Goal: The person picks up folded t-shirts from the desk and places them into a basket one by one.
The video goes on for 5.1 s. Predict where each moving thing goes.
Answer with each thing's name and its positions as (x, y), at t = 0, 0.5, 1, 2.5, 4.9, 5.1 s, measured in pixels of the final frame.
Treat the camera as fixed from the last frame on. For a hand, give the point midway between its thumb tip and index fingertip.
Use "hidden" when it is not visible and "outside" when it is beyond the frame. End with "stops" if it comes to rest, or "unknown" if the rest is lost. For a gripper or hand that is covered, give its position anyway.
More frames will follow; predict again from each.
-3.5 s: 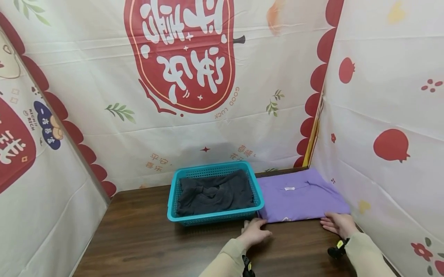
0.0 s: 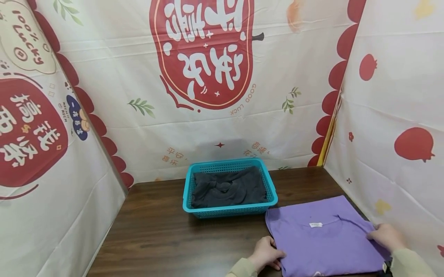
folded purple t-shirt: (325, 237) (318, 242) (303, 247) (242, 254) (235, 253) (235, 253)
left hand: (288, 253) (280, 260) (263, 264) (200, 269) (203, 249) (203, 248)

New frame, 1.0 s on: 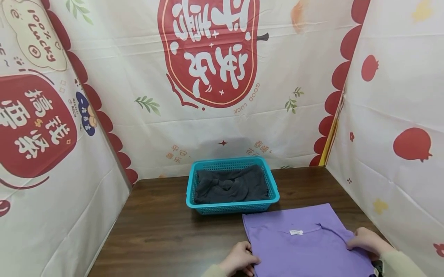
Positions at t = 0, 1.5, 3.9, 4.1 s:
folded purple t-shirt: (304, 244) (244, 249) (238, 249) (237, 249)
left hand: (264, 260) (202, 263) (206, 244) (206, 243)
right hand: (359, 245) (299, 252) (279, 241) unknown

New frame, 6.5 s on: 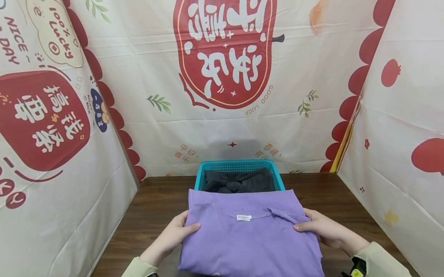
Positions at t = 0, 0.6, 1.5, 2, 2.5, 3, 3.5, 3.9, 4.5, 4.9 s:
folded purple t-shirt: (248, 232) (246, 205) (242, 178) (241, 178) (241, 182) (241, 183) stops
left hand: (208, 219) (208, 194) (211, 169) (214, 169) (214, 173) (215, 175) (215, 176) (212, 177) (216, 180) (219, 187)
right hand: (298, 218) (293, 191) (284, 162) (280, 165) (278, 168) (277, 170) (276, 173) (280, 174) (278, 173) (274, 178)

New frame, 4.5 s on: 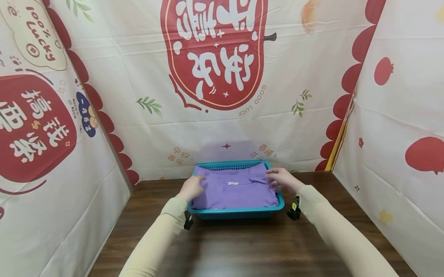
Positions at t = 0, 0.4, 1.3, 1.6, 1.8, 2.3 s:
left hand: (210, 183) (213, 190) (186, 174) (182, 181) (178, 185) unknown
right hand: (273, 174) (269, 179) (303, 172) (302, 178) (301, 178) unknown

